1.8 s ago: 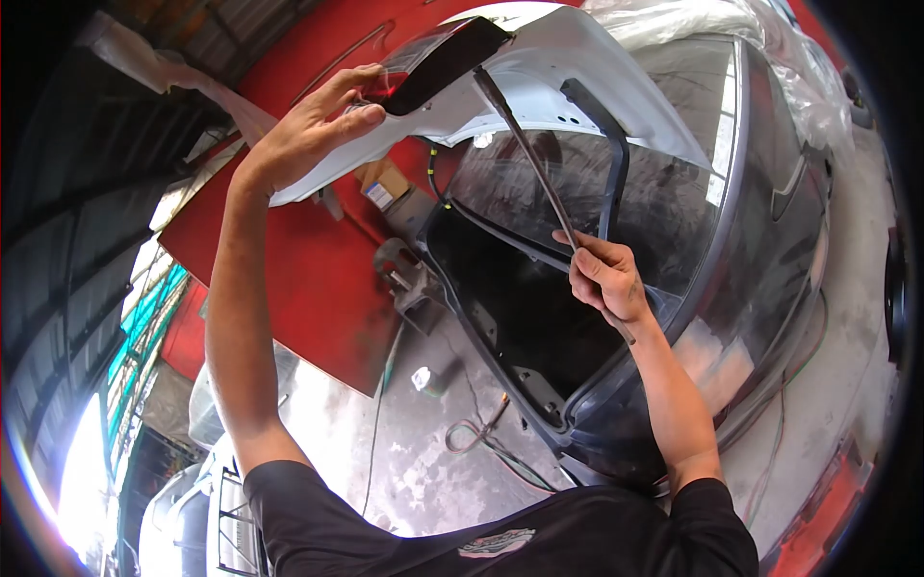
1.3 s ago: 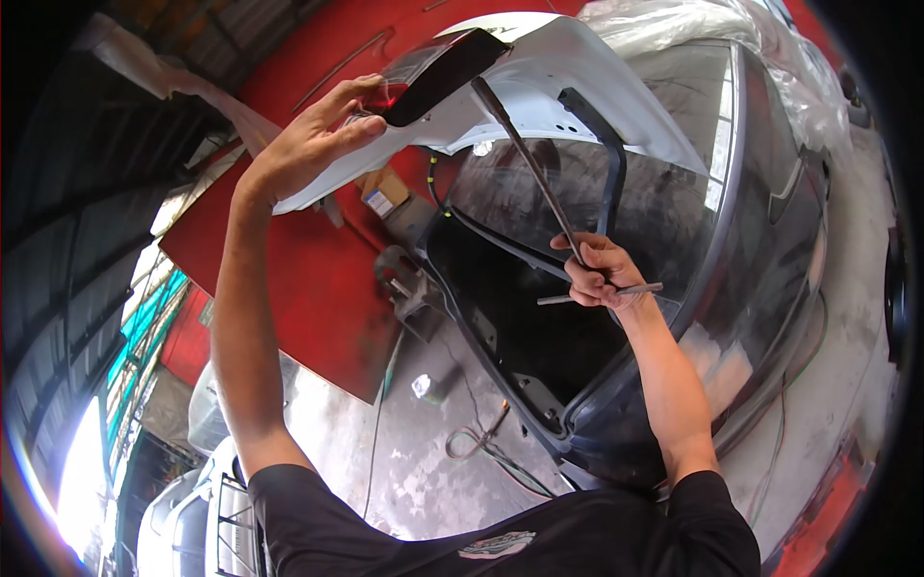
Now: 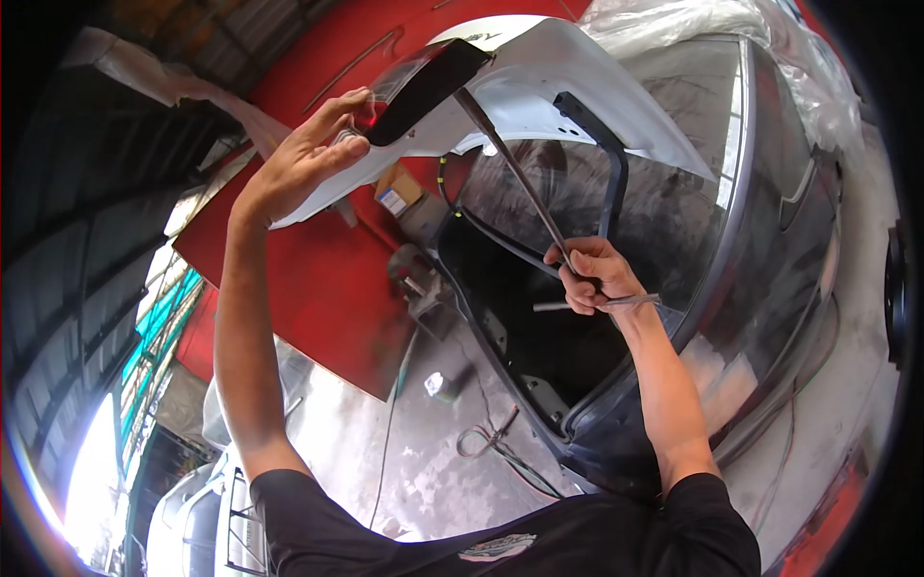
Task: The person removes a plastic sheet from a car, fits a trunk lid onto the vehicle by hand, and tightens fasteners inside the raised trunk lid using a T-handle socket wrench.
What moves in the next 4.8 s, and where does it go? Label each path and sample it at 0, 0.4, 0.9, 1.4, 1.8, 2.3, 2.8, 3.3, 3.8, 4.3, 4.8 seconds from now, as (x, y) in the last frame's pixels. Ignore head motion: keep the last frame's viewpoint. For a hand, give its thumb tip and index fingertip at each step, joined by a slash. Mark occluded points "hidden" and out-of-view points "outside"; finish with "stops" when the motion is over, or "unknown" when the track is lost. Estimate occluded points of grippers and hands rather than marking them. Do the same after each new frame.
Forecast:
right hand: (578, 250)/(549, 262) (557, 256)/(550, 244) (574, 266)/(549, 261) (589, 256)/(559, 264) (596, 248)/(563, 262) (594, 243)/(572, 265) (555, 262)/(548, 251) (585, 256)/(559, 261) (595, 250)/(566, 263) (595, 240)/(575, 263) (589, 244)/(576, 264)

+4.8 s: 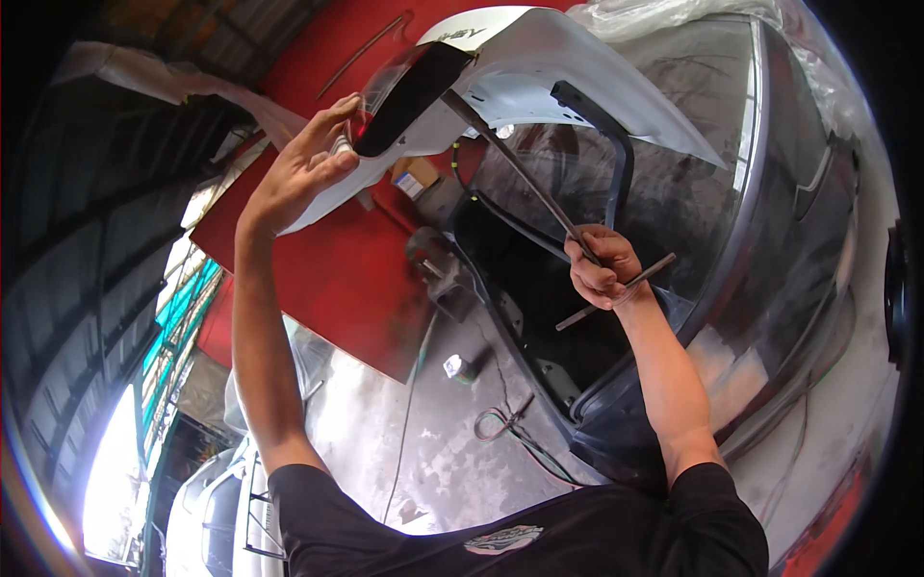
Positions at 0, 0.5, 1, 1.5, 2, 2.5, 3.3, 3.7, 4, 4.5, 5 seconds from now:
T-handle socket wrench: (537, 189) (521, 232) (525, 253) (344, 352) (352, 382) (361, 375) (363, 372) (365, 377) (361, 384) (399, 386) (577, 380)
white trunk lid with tail light: (488, 89) (472, 118) (419, 151) (328, 296) (329, 345) (332, 338) (334, 340) (332, 335) (325, 343) (326, 341) (352, 321)
left hand: (354, 159)/(357, 102) (356, 241)/(348, 162) (363, 263)/(351, 182) (319, 336)/(353, 334) (327, 359)/(370, 364) (338, 356)/(371, 339) (337, 361)/(377, 340) (346, 368)/(373, 348) (332, 372)/(368, 348) (337, 367)/(370, 356) (414, 362)/(377, 312)
right hand: (589, 235)/(574, 256) (568, 280)/(560, 281) (546, 332)/(542, 315) (397, 381)/(383, 366) (335, 370)/(306, 353) (341, 319)/(324, 307) (341, 326)/(323, 316) (356, 315)/(336, 306) (422, 408)/(410, 393) (440, 430)/(445, 418) (538, 435)/(542, 426)

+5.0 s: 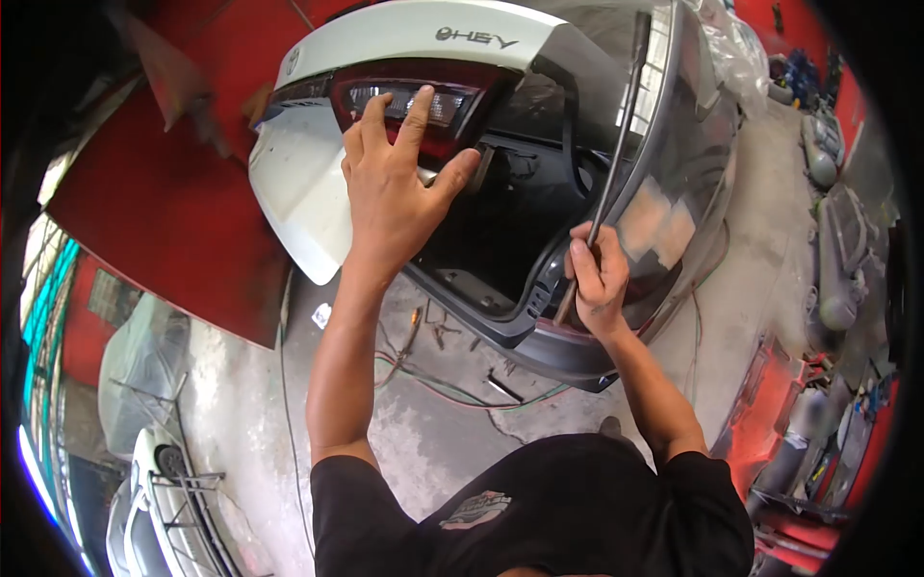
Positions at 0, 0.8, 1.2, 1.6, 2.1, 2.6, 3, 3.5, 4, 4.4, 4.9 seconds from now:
T-handle socket wrench: (614, 173) (598, 51) (601, 52) (601, 54) (587, 105) (586, 142) (548, 250) (534, 260) (520, 261) (519, 270) (584, 213)
white trunk lid with tail light: (375, 108) (474, 46) (514, 33) (535, 35) (539, 62) (493, 68) (478, 72) (438, 72) (426, 80) (416, 91) (367, 130)
left hand: (462, 154)/(424, 91) (487, 123)/(425, 70) (496, 115)/(428, 55) (505, 81)/(450, 45) (498, 81)/(448, 40) (509, 73)/(442, 37) (486, 145)/(427, 57) (443, 131)/(370, 83) (407, 115)/(359, 92) (387, 134)/(371, 96) (417, 199)/(400, 139)
right hand: (579, 242)/(574, 238) (583, 57)/(572, 32) (598, 50)/(594, 27) (595, 36)/(593, 31) (598, 44)/(594, 46) (605, 203)/(607, 169) (594, 314)/(579, 281) (581, 305)/(561, 284) (571, 305)/(550, 291) (566, 320)/(543, 309) (574, 282)/(567, 270)

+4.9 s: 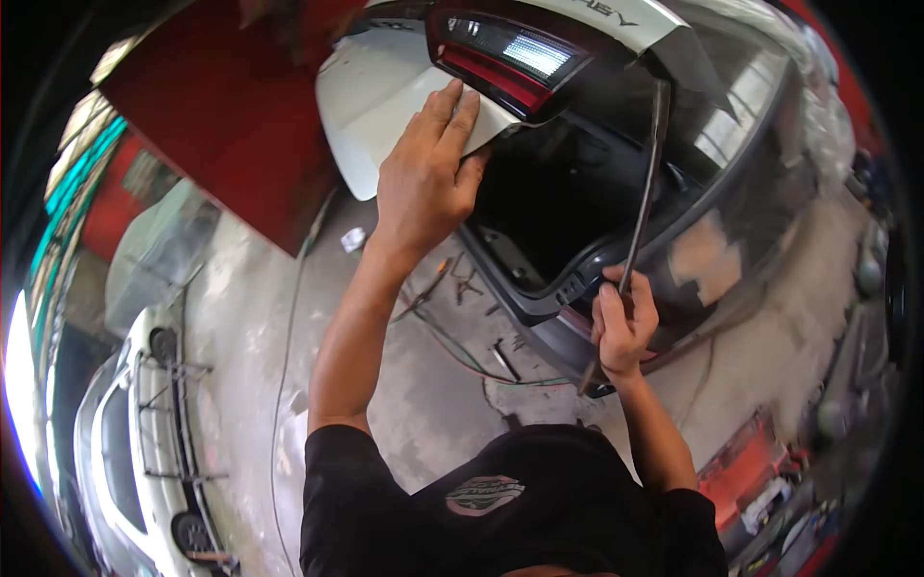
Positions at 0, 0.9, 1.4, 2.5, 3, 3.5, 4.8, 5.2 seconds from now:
T-handle socket wrench: (641, 224) (583, 123) (643, 199) (687, 35) hidden hidden (726, 10) (725, 9)
white trunk lid with tail light: (448, 72) (484, 82) (492, 61) outside hidden hidden outside outside
left hand: (480, 154)/(480, 90) (472, 157)/(468, 112) (489, 114)/(516, 64) outside unknown
right hand: (609, 287)/(606, 273) (552, 143)/(558, 143) (618, 241)/(620, 222) (691, 64)/(675, 49) unknown

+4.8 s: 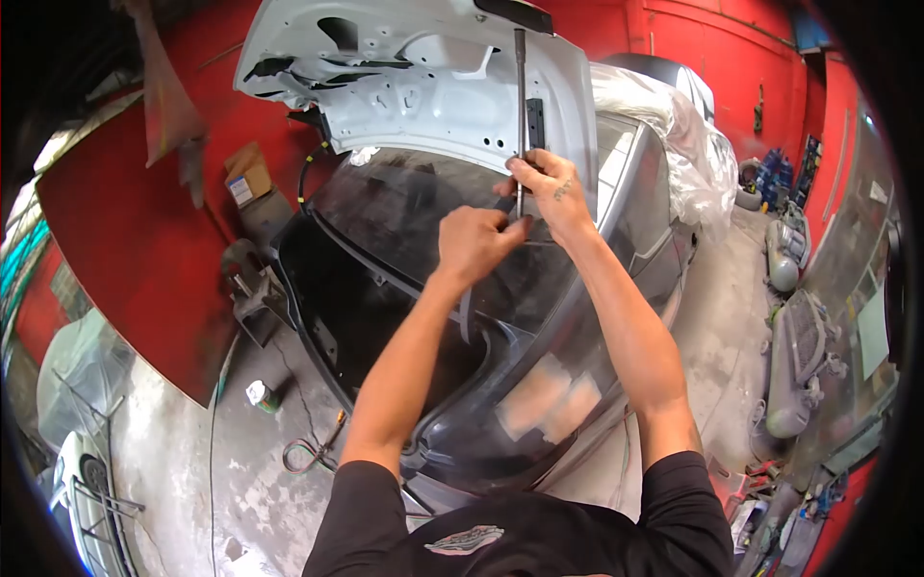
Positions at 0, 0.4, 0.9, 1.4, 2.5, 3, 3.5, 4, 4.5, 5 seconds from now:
T-handle socket wrench: (521, 137) (515, 139) (509, 140) (512, 139) (526, 141) (606, 79) (583, 45) (594, 60) (618, 96) (598, 61)
left hand: (523, 225)/(500, 238) (515, 254)/(502, 221) (502, 239)/(501, 220) (508, 252)/(498, 239) (509, 236)/(528, 263) (481, 30)/(483, 38) (476, 21)/(496, 26) (492, 19)/(500, 23) (525, 34)/(519, 33) (516, 31)/(527, 41)
right hand: (513, 163)/(508, 167) (502, 159)/(501, 161) (502, 152)/(497, 153) (503, 146)/(512, 152) (514, 139)/(516, 150) (572, 52)/(570, 51) (550, 19)/(546, 15) (556, 19)/(554, 19) (587, 49)/(576, 56) (553, 24)/(551, 13)

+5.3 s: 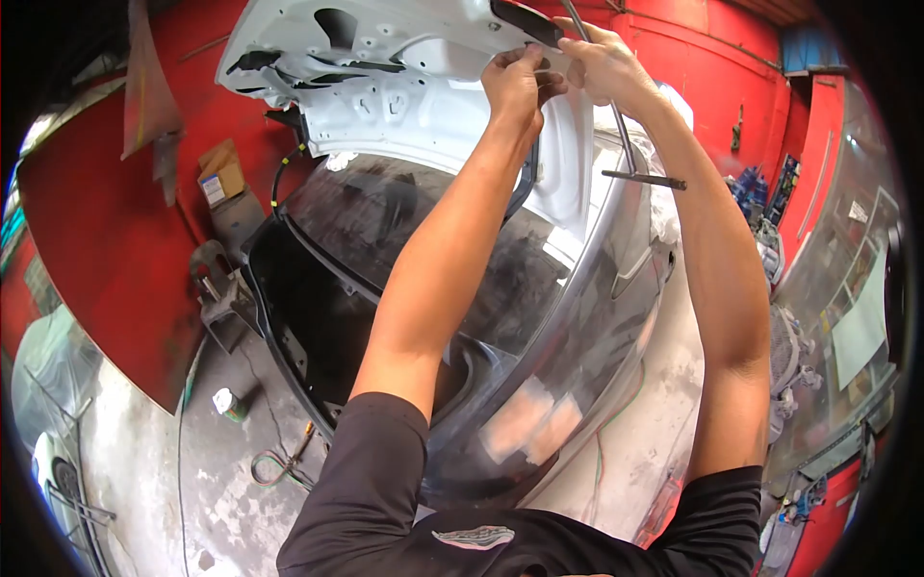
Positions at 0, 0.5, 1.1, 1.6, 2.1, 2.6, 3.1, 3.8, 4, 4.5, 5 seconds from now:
left hand: (515, 42)/(534, 52) (528, 45)/(539, 56) (523, 43)/(539, 52) (522, 43)/(542, 52) (517, 40)/(540, 50) (520, 42)/(546, 50) (505, 63)/(523, 62) (494, 25)/(509, 36) (491, 26)/(508, 38) (486, 25)/(506, 38) (482, 26)/(509, 39)

